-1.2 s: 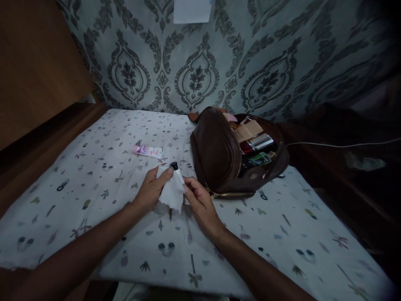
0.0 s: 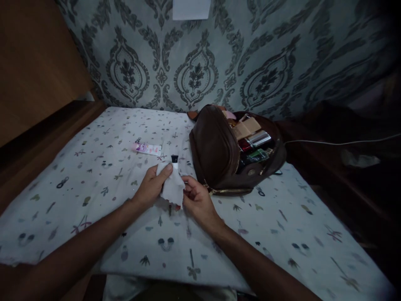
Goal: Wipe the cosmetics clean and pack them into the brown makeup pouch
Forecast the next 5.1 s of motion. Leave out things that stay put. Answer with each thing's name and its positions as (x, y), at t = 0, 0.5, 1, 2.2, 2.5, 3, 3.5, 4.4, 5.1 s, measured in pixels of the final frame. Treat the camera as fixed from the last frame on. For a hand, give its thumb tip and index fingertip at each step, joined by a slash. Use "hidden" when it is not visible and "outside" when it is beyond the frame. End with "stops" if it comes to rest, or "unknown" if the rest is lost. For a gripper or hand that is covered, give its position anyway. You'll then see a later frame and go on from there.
white wipe: (172, 186) (171, 188) (176, 194) (171, 182) (165, 193) (155, 174) (168, 179) (173, 176) (150, 159)
white cosmetic tube with black cap: (177, 173) (176, 176) (179, 178) (180, 184) (178, 184) (177, 174) (174, 172) (171, 166) (171, 167)
left hand: (174, 164)/(172, 176) (174, 165)/(174, 174) (182, 172)/(175, 181) (184, 190)/(183, 194) (179, 183)/(177, 190) (165, 155)/(161, 161) (175, 164)/(173, 167) (170, 161)/(181, 163) (153, 148)/(154, 147)
right hand: (171, 193)/(174, 186) (169, 195)/(169, 189) (168, 198)/(176, 199) (187, 180)/(186, 177) (191, 179)/(190, 177) (188, 181)/(192, 181) (180, 186)/(185, 187) (182, 182)/(179, 185) (181, 181)/(184, 189)

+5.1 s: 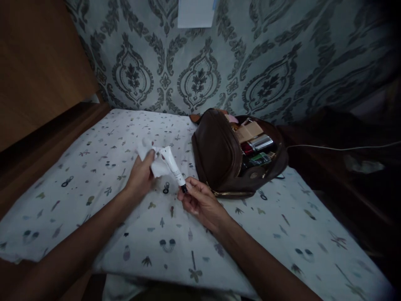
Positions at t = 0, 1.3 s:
white wipe: (154, 161) (165, 167)
left hand: (158, 149)/(158, 148) (174, 158)/(177, 161)
right hand: (185, 182)/(187, 190) (178, 191)/(184, 196)

